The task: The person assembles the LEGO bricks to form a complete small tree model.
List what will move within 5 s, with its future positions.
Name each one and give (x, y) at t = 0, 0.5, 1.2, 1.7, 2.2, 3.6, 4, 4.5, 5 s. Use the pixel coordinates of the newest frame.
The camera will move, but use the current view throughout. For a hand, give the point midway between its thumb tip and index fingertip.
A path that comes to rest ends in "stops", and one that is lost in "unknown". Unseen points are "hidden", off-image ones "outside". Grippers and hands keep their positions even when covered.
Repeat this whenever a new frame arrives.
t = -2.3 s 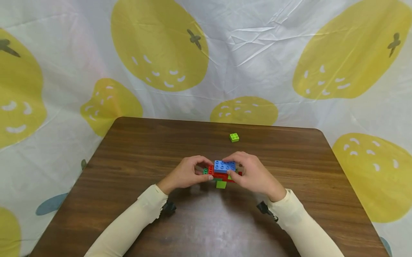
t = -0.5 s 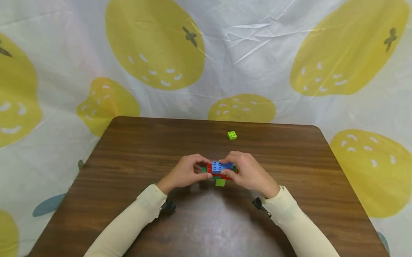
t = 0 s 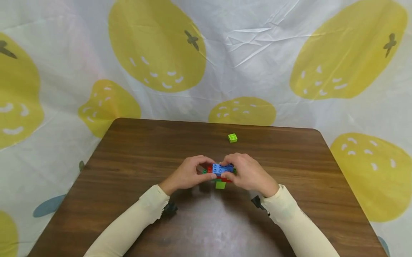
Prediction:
lime green square LEGO brick: (232, 138) (232, 138) (232, 138) (232, 138) (233, 138) (225, 146) (224, 156) (223, 166) (222, 167)
right hand: (222, 170) (221, 165) (227, 141) (231, 133) (232, 136) (225, 146) (224, 156) (222, 165) (222, 167)

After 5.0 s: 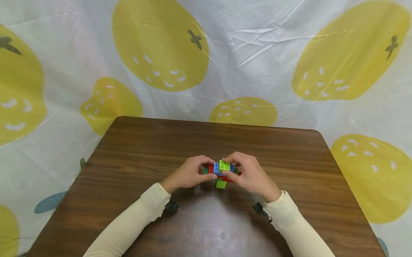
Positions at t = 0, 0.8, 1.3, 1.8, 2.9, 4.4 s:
multicolored LEGO tree assembly: (222, 178) (222, 179) (222, 178) (222, 178) (224, 174) (221, 160)
blue rectangular LEGO brick: (223, 171) (223, 171) (224, 171) (224, 171) (225, 162) (221, 150)
lime green square LEGO brick: (225, 166) (225, 166) (225, 166) (225, 166) (225, 155) (222, 145)
left hand: (218, 169) (218, 168) (216, 169) (215, 170) (217, 165) (215, 155)
right hand: (224, 166) (223, 166) (228, 166) (232, 170) (233, 166) (229, 155)

